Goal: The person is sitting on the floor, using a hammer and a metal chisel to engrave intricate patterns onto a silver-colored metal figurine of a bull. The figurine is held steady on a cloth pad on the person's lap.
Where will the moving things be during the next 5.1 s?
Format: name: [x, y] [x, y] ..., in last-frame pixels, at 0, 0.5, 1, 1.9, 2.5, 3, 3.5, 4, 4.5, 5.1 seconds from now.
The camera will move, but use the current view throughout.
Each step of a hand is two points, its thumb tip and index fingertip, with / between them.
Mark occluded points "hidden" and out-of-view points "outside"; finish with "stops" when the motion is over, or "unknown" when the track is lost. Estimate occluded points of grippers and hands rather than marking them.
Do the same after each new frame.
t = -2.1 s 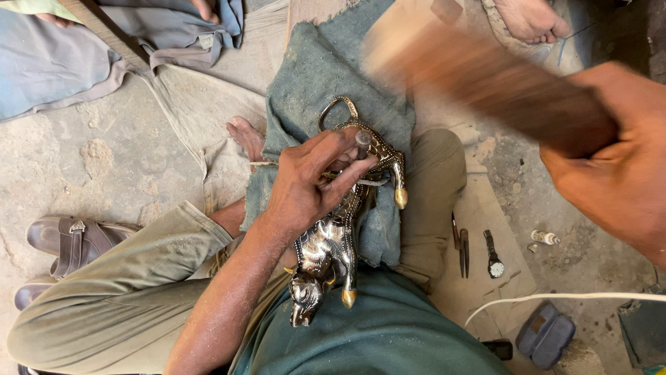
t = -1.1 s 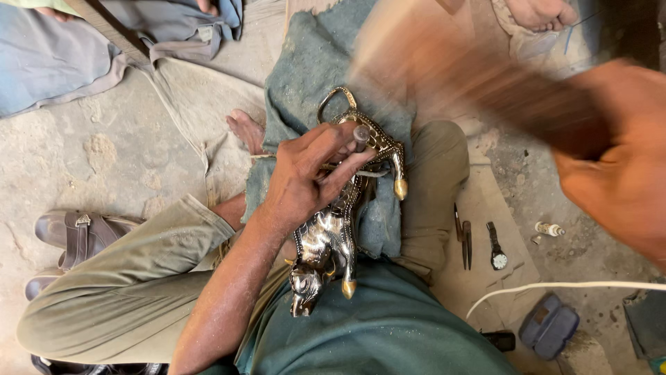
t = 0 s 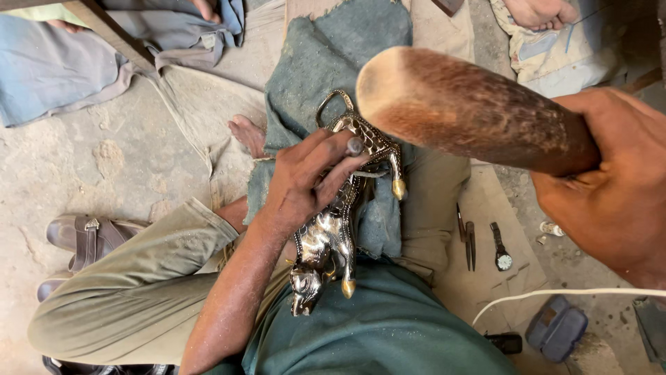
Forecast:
flat wooden mallet stick: [479, 112] [455, 150] [447, 156] [459, 150] [453, 134] [457, 128] [461, 111] [442, 167] [542, 131] [423, 98]
metal chisel: [354, 150] hidden hidden hidden [357, 157] [358, 151] [278, 129] [328, 135] [366, 123] [374, 125]
left hand: [360, 163]/[353, 141] [356, 162]/[352, 149] [356, 166]/[352, 152] [358, 169]/[354, 150] [360, 167]/[355, 150] [361, 167]/[358, 143] [301, 144]/[286, 117] [343, 156]/[337, 131] [365, 147]/[366, 106] [365, 154]/[371, 114]
right hand: [541, 153]/[543, 120] [554, 156]/[546, 127] [541, 157]/[536, 133] [536, 156]/[540, 134] [546, 157]/[545, 130] [537, 152]/[543, 126] [448, 164]/[452, 141] [419, 197]/[422, 175] [489, 170]/[505, 127] [478, 136]/[473, 110]

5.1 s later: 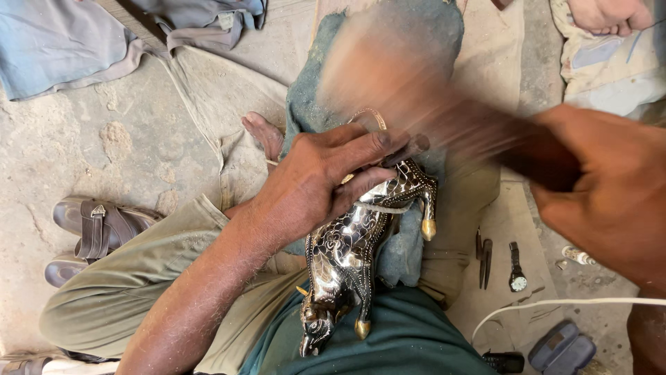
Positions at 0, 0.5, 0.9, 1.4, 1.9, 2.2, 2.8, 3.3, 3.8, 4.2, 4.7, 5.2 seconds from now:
flat wooden mallet stick: [463, 117] [578, 91] [512, 94] [561, 103] [461, 157] [542, 108] [563, 71] [585, 82] [549, 131] [516, 172] [629, 197] [514, 166]
metal chisel: [408, 150] [408, 154] [410, 154] [286, 161] [190, 185] [363, 135] [409, 136] [414, 138] [421, 144] [419, 149] stops
left hand: [393, 180]/[406, 137] [394, 181]/[408, 139] [393, 179]/[407, 140] [309, 172]/[291, 149] [203, 189]/[199, 173] [372, 165]/[363, 136] [395, 165]/[415, 121] [401, 167]/[421, 124] [402, 171]/[423, 133] [406, 172]/[429, 132] [406, 171]/[431, 131] [411, 168]/[433, 136]
right hand: [522, 167]/[521, 139] [540, 151]/[562, 125] [527, 165]/[553, 130] [491, 175]/[511, 156] [425, 192]/[435, 161] [480, 174]/[510, 131] [558, 164]/[577, 131] [522, 149]/[540, 117] [550, 190]/[562, 181] [557, 205]/[572, 198] [561, 197]/[578, 196] [544, 204]/[552, 190]

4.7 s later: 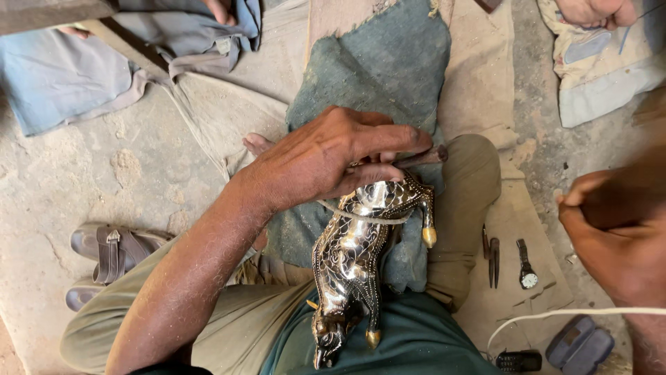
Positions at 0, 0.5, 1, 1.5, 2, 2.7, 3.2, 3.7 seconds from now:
flat wooden mallet stick: [630, 190] [514, 165] [628, 82] [485, 122] [432, 105] [527, 78] [486, 105] [497, 147]
metal chisel: [419, 158] [417, 162] [369, 139] [381, 148] [387, 144] [400, 148] [404, 152] [402, 157]
left hand: [404, 180]/[426, 140] [409, 178]/[428, 145] [382, 168]/[365, 135] [387, 172]/[377, 128] [389, 173]/[385, 131] [395, 175]/[396, 132] [394, 180]/[398, 140] [393, 181]/[403, 141]
right hand: [562, 193]/[579, 192] [547, 200]/[554, 186] [571, 171]/[584, 170] [607, 158]/[590, 118] [546, 156]/[536, 121] [519, 149]/[518, 119] [534, 174]/[544, 136] [566, 183]/[575, 154]

